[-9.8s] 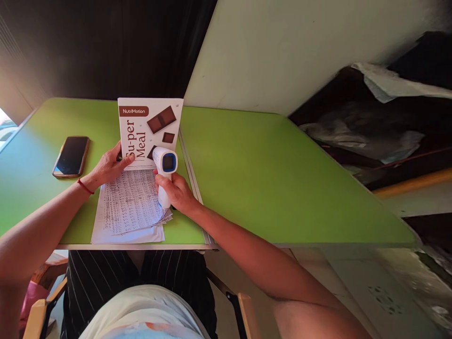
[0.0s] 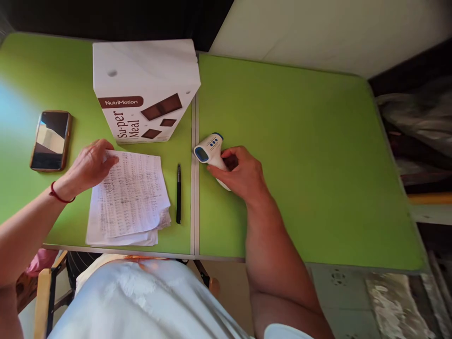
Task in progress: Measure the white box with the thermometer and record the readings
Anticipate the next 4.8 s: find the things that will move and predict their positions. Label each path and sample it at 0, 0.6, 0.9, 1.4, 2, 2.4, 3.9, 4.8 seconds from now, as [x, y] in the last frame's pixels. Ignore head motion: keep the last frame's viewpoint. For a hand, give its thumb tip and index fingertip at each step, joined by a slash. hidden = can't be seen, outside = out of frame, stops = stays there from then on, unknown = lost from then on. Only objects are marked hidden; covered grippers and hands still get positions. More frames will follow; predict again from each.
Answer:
white NutriMotion Super Meal box: [145, 94] [145, 94] [145, 94] [145, 94] [145, 94] [145, 94] [152, 75] [141, 98]
white and blue infrared thermometer: [213, 157] [211, 158] [211, 158] [211, 158] [211, 158] [211, 158] [222, 149] [157, 157]
stack of handwritten paper sheets: [129, 198] [144, 189] [142, 186] [140, 184] [132, 187] [123, 191] stops
left hand: [115, 159]/[117, 152] [122, 159]/[115, 148] [123, 158]/[120, 150] [122, 153]/[118, 145] [118, 148]/[121, 139] [119, 147]/[123, 140] [132, 115]/[121, 102] [129, 126]/[128, 122]
right hand: [202, 167]/[218, 160] [198, 169]/[206, 158] [161, 228]/[165, 207] [168, 214]/[165, 221] [157, 208]/[160, 217] [159, 207]/[156, 208] [203, 154]/[196, 150] [142, 160]/[144, 160]

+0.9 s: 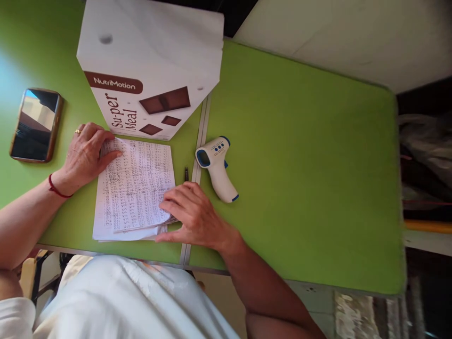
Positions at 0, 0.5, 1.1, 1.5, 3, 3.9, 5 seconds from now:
white NutriMotion Super Meal box: [148, 73] [148, 73] [148, 73] [148, 73] [159, 54] [138, 82] [138, 86]
white and blue infrared thermometer: [217, 166] [217, 166] [217, 166] [217, 166] [231, 158] [152, 159] [147, 163]
stack of handwritten paper sheets: [135, 189] [133, 189] [122, 192] [108, 200] stops
left hand: [118, 152]/[116, 142] [117, 145]/[114, 136] [114, 139]/[118, 128] [115, 138]/[120, 130] [131, 104]/[121, 85] [127, 117]/[127, 110] [128, 121]/[127, 111]
right hand: [152, 232]/[159, 210] [160, 218]/[157, 224] [150, 209]/[152, 218] [152, 210]/[148, 210] [209, 161]/[200, 153] [138, 160]/[141, 159] [135, 163]/[141, 165]

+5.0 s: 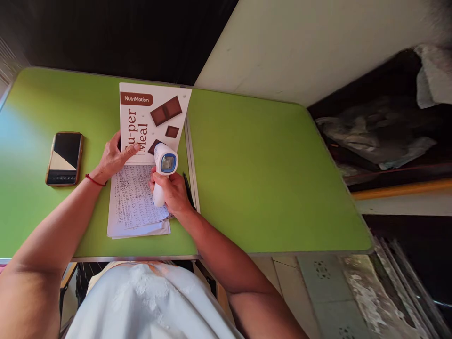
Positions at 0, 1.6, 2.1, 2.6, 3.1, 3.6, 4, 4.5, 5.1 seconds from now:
white and blue infrared thermometer: [163, 169] [178, 168] [201, 163] [206, 167] stops
black pen: [188, 190] [188, 190] [188, 190] [193, 200] [192, 190] [206, 193] [200, 194] stops
left hand: [142, 144]/[136, 139] [138, 146]/[125, 130] unknown
right hand: [151, 174]/[153, 176] [164, 176]/[166, 175] [195, 170]/[203, 162] [187, 192]/[189, 189] [187, 184]/[184, 172] [179, 183]/[180, 183] [173, 189]/[175, 191] stops

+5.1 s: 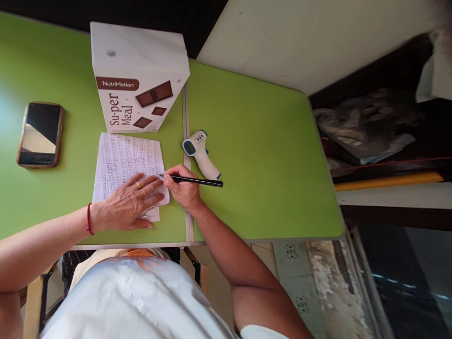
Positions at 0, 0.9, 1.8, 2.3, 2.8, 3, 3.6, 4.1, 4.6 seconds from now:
white NutriMotion Super Meal box: [138, 79] [138, 79] [138, 79] [138, 79] [139, 80] [140, 80] [157, 102] stops
white and blue infrared thermometer: [200, 153] [200, 153] [200, 153] [200, 153] [195, 148] [192, 147] [167, 160] [160, 159] [160, 160]
black pen: [191, 180] [193, 180] [195, 179] [176, 180] [171, 179] [171, 179] hidden hidden hidden
left hand: [152, 226]/[162, 197] [151, 225]/[162, 197] [151, 224]/[162, 197] [149, 193]/[141, 180] unknown
right hand: [163, 175]/[166, 178] [165, 174]/[167, 178] [167, 174]/[169, 179] [180, 168]/[165, 162] [186, 162]/[199, 146] [184, 159]/[189, 153] [153, 164]/[154, 159] [146, 165]/[151, 169] [145, 165]/[148, 169]

